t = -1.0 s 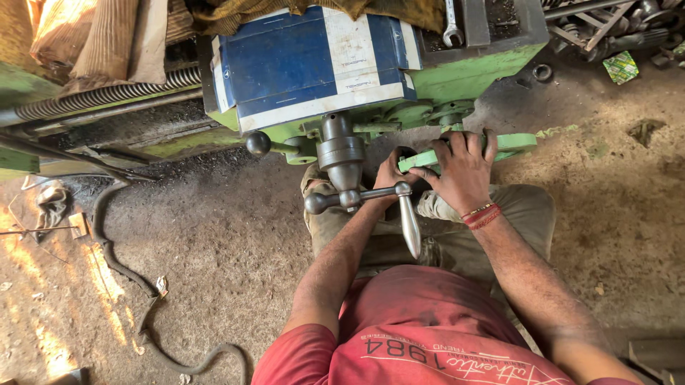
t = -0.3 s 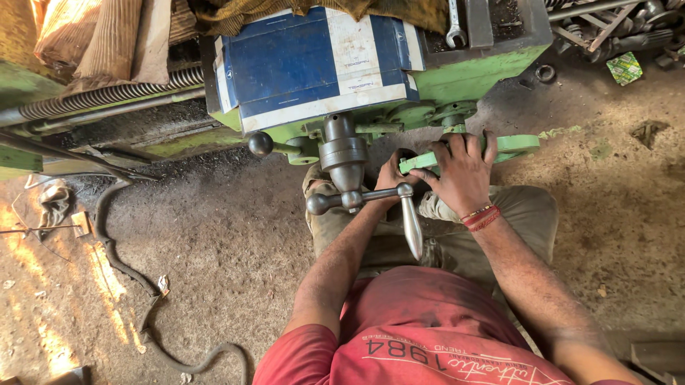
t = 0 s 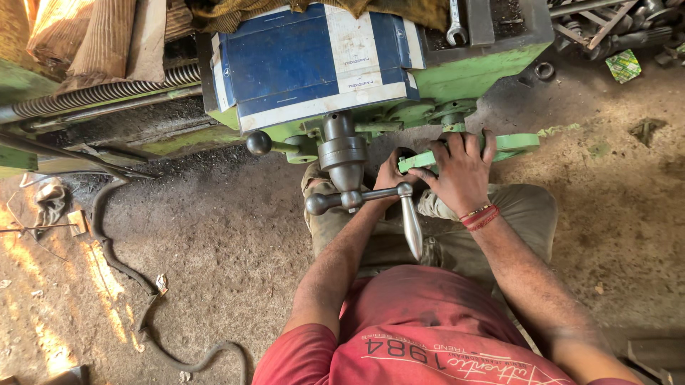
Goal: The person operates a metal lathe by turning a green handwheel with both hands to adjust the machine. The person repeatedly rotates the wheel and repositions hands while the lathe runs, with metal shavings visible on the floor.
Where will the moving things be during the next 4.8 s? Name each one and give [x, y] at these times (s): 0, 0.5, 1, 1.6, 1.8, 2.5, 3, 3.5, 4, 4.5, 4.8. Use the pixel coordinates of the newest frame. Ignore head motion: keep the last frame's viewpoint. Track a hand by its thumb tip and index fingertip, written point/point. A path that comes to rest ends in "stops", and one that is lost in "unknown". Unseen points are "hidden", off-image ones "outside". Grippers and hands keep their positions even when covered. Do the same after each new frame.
left hand: [420, 172]/[411, 156] [420, 172]/[410, 158] [419, 172]/[411, 158] [417, 172]/[410, 158] [417, 172]/[410, 158] [419, 173]/[411, 159] [440, 164]/[433, 145] [439, 163]/[427, 149] [436, 166]/[426, 146] stops
right hand: [412, 172]/[436, 146] [411, 172]/[434, 146] [412, 174]/[432, 147] [410, 174]/[431, 148] [409, 173]/[431, 147] [443, 167]/[468, 135] [440, 167]/[467, 135] [436, 166]/[463, 137] [434, 167]/[462, 138] stops

